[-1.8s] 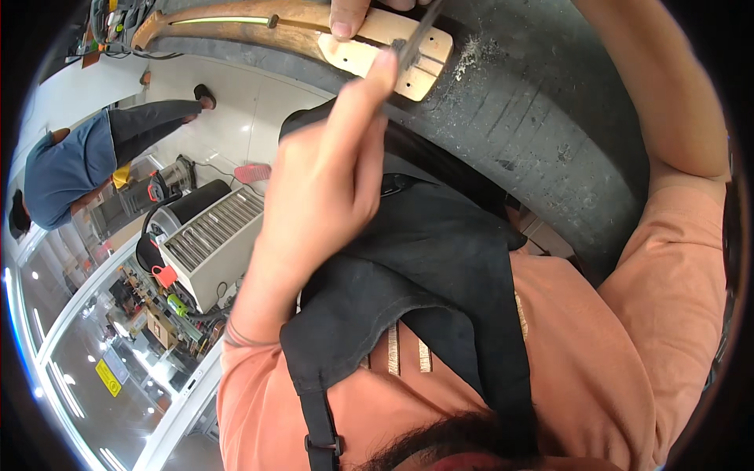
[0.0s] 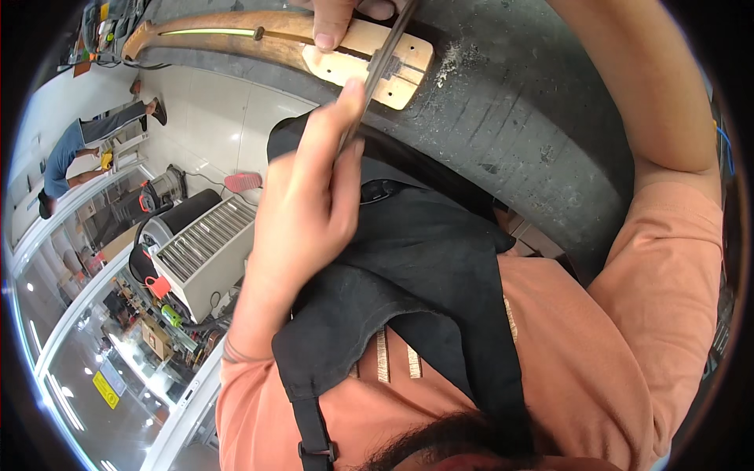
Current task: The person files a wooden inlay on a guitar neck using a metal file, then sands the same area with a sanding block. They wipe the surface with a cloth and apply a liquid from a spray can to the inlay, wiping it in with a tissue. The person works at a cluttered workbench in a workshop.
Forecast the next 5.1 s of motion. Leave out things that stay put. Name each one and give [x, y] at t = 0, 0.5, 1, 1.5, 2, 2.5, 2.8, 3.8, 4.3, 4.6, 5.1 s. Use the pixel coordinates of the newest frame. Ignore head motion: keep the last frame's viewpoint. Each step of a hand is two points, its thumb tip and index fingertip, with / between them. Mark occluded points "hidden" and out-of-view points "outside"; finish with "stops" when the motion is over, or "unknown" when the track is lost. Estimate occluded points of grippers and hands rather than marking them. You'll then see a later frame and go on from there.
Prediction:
flat silver metal file: [383, 61] [385, 49] [332, 88] [233, 86] [255, 66] [249, 59] hidden hidden hidden hidden hidden
left hand: [352, 136]/[360, 76] [352, 126]/[364, 59] [309, 171]/[294, 108] [250, 144]/[227, 95] [258, 130]/[246, 78] [236, 100]/[262, 64] outside [237, 58]/[234, 88] [292, 90]/[278, 110] [325, 114]/[305, 128] [273, 91]/[259, 92]

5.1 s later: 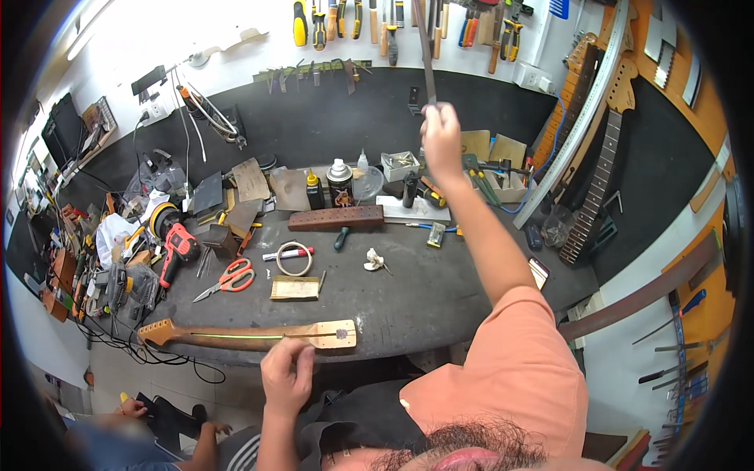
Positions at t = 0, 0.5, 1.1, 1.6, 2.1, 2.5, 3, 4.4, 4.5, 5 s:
long dark half-round file with wooden handle: [428, 65] [376, 126] [297, 309] [341, 328] [332, 329] [335, 337] [335, 338] [340, 323] [341, 323] [344, 335]
wooden guitar neck with green truss rod: [250, 337] [250, 337] [250, 337] [262, 345] [266, 346] [269, 343] [274, 343] [281, 333] [281, 333] [284, 338]
left hand: [311, 347]/[306, 349] [356, 322]/[328, 273] [325, 346]/[300, 311] [340, 361]/[336, 335] [337, 367]/[332, 337] [338, 374]/[334, 347] [339, 370]/[334, 347] [343, 354]/[339, 332] [343, 347]/[340, 327] [346, 366]/[342, 342]
right hand: [428, 108]/[422, 114] [387, 216]/[378, 225] [329, 378]/[317, 368] [355, 351]/[351, 320] [354, 351]/[349, 323] [354, 350]/[349, 323] [355, 350]/[350, 323] [356, 290]/[350, 280] [362, 299]/[356, 280] [363, 350]/[354, 323]

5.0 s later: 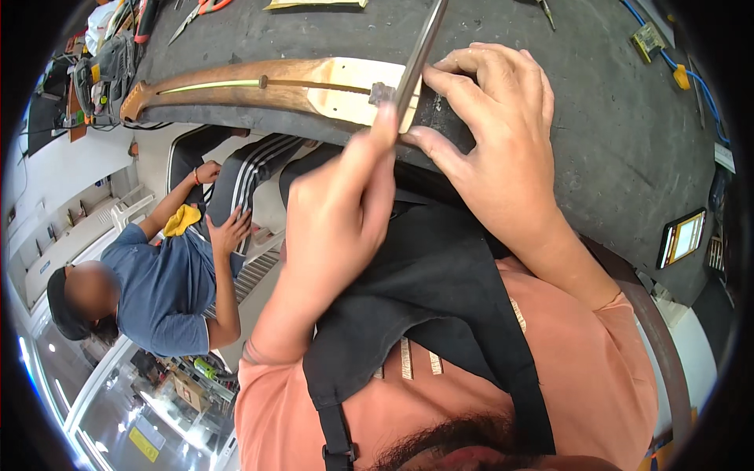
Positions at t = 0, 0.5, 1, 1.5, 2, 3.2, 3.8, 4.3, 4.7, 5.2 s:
long dark half-round file with wooden handle: [402, 97] [397, 115] [378, 118] [358, 77] [362, 120] [357, 114] [363, 111] [371, 124] [365, 114] [367, 116]
left hand: [383, 160]/[391, 111] [380, 161]/[392, 115] [366, 161]/[373, 118] [349, 137]/[358, 93] [351, 163]/[357, 118] [347, 153]/[353, 111] [352, 155]/[356, 114] [359, 164]/[363, 120] [351, 159]/[356, 119] [354, 158]/[359, 117]
right hand: [430, 136]/[434, 78] [430, 133]/[436, 74] [411, 127]/[425, 66] [401, 124]/[410, 62] [397, 122]/[407, 61] [410, 128]/[421, 67] [407, 127]/[416, 64] [410, 128]/[422, 64] [407, 127]/[417, 64] [411, 126]/[423, 66]

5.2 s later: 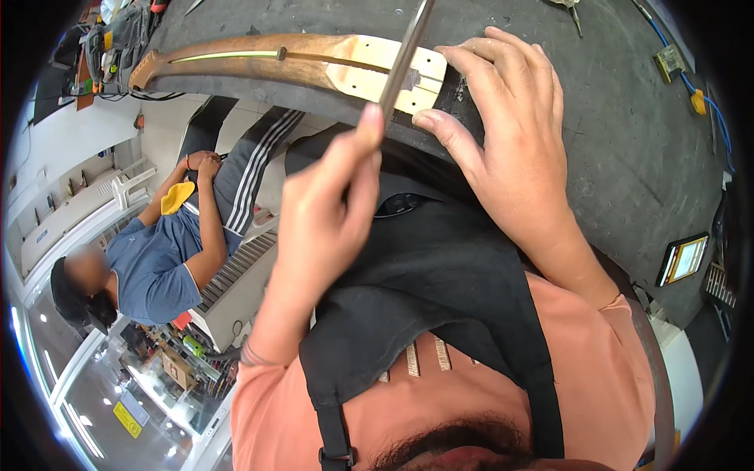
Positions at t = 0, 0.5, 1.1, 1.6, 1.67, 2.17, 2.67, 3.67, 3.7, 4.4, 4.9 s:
long dark half-round file with wooden handle: [386, 101] [392, 63] [392, 56] [401, 83] [400, 54] [399, 50] [397, 81] [411, 105] [416, 83] [420, 72] [412, 65]
left hand: [369, 143]/[379, 101] [370, 132]/[382, 86] [372, 124]/[384, 78] [378, 140]/[389, 98] [380, 109]/[390, 64] [386, 98]/[394, 65] [383, 130]/[391, 91] [395, 156]/[406, 112] [395, 144]/[405, 100] [399, 129]/[407, 86] [390, 130]/[398, 91]

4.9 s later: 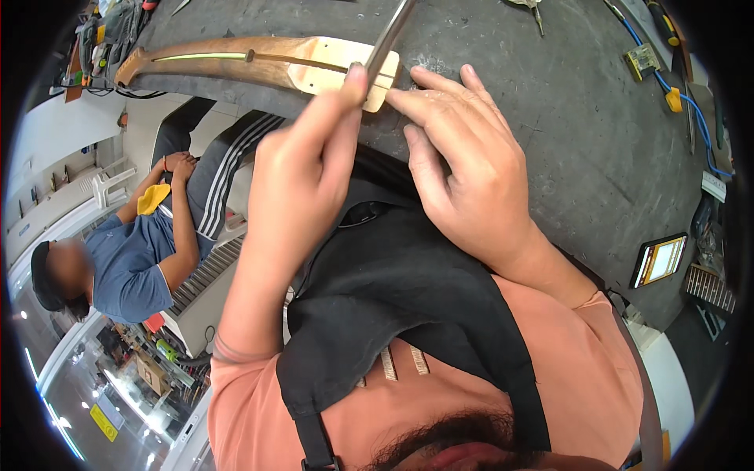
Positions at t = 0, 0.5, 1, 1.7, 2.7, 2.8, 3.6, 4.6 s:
long dark half-round file with wooden handle: [371, 68] [367, 107] [369, 75] [309, 78] [295, 79] [294, 81] [330, 90] [353, 65]
left hand: [348, 133]/[356, 94] [350, 150]/[360, 107] [344, 135]/[356, 92] [300, 100]/[302, 62] [279, 86]/[300, 64] [281, 84]/[303, 61] [330, 107]/[331, 67] [337, 121]/[344, 84]
right hand: [420, 130]/[393, 99] [421, 136]/[388, 105] [424, 133]/[393, 107] [405, 128]/[375, 79] [400, 128]/[408, 49] [401, 125]/[411, 52] [396, 119]/[419, 56] [384, 125]/[407, 59]

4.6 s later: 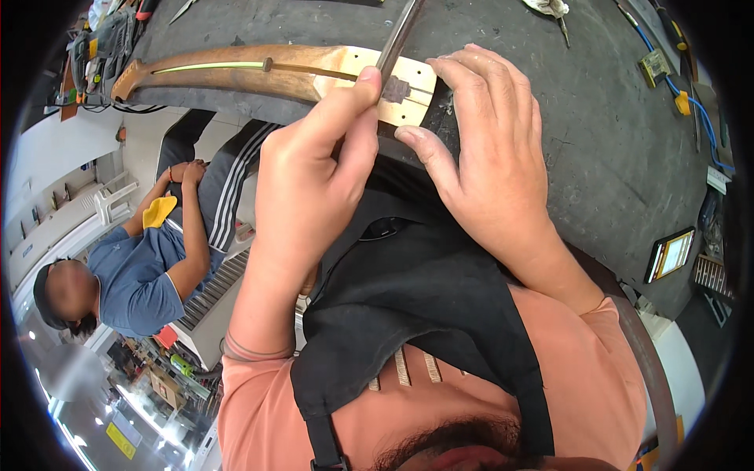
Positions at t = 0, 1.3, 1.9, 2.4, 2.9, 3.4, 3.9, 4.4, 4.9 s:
long dark half-round file with wooden handle: [382, 71] [376, 114] [378, 117] [380, 114] [261, 121] [234, 169] hidden hidden hidden
wooden guitar neck with green truss rod: [271, 68] [271, 68] [271, 67] [270, 67] [222, 62] stops
left hand: [366, 128]/[374, 91] [363, 143]/[372, 107] [364, 151]/[374, 120] [371, 148]/[374, 118] [227, 109]/[289, 64] [185, 139]/[218, 110] [426, 153]/[431, 109] [415, 152]/[433, 124] [316, 102]/[319, 77]
right hand: [415, 132]/[439, 65] [416, 131]/[437, 64] [412, 130]/[435, 63] [416, 129]/[435, 61] [414, 154]/[380, 93] [458, 151]/[466, 118] [612, 51]/[613, 73] unknown

